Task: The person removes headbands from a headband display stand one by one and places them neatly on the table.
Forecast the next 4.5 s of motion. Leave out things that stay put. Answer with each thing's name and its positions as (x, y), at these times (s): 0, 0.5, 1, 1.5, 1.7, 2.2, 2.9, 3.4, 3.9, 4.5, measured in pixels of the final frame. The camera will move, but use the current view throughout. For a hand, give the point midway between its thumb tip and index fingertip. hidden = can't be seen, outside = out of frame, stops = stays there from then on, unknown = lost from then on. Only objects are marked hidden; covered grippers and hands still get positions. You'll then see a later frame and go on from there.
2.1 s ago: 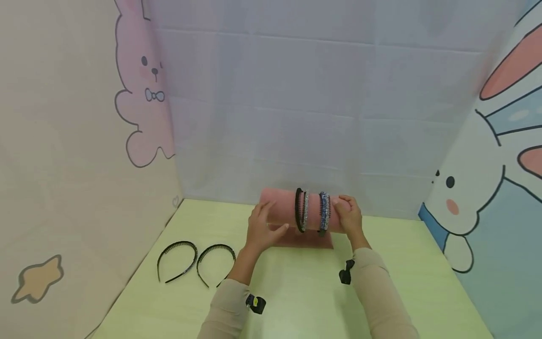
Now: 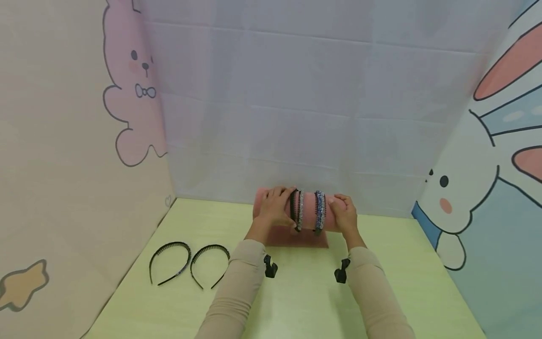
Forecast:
black toothed headband: (293, 208) (292, 207) (289, 207) (284, 206) (283, 206) (283, 206) (281, 206) (277, 205) (271, 203) (266, 203)
left hand: (294, 206) (293, 204) (291, 204) (287, 205) (286, 205) (286, 204) (285, 203) (281, 202) (274, 202) (269, 202)

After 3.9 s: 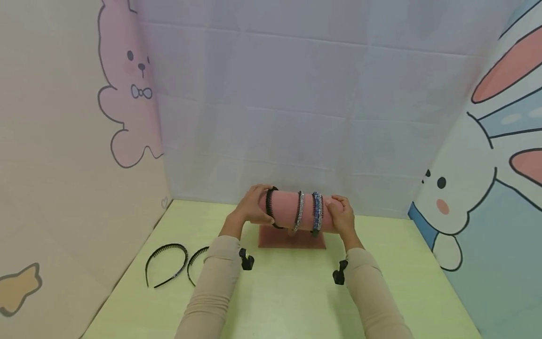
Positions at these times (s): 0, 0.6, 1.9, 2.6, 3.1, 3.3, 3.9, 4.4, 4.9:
black toothed headband: (268, 205) (264, 204) (258, 204) (253, 204) stops
left hand: (272, 203) (267, 204) (261, 203) (257, 204) (258, 202) (257, 203) (256, 204) stops

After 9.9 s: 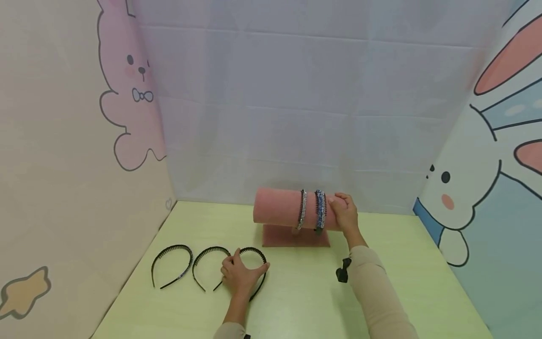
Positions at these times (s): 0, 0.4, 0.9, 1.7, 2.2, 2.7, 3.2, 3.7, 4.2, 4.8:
left hand: (252, 256) (255, 255) (257, 256) (258, 254) (257, 248) (259, 238) (267, 226) (280, 221) (288, 210) (298, 202)

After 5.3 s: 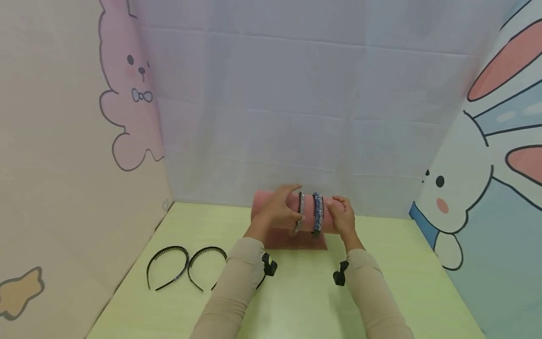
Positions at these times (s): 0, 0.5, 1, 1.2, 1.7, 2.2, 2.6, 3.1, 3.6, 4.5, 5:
silver rhinestone headband: (302, 212) (302, 212) (301, 210) (302, 210) (298, 210) (293, 210) (290, 210) (284, 209) (278, 208) (266, 207) (260, 206)
left hand: (302, 200) (303, 201) (304, 204) (304, 206) (301, 207) (296, 207) (293, 207) (288, 206) (282, 206) (271, 205) (264, 205)

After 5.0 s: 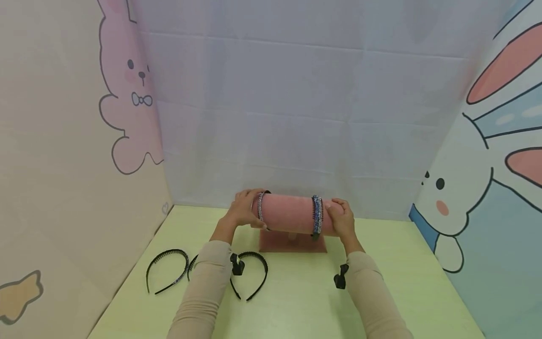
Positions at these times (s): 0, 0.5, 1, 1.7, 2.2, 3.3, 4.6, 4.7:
silver rhinestone headband: (260, 209) (257, 209) (252, 208) (250, 208) (249, 210) (243, 226) (254, 253) (255, 254)
left hand: (264, 208) (261, 209) (256, 208) (254, 209) (253, 210) (243, 223) (256, 242) (257, 243)

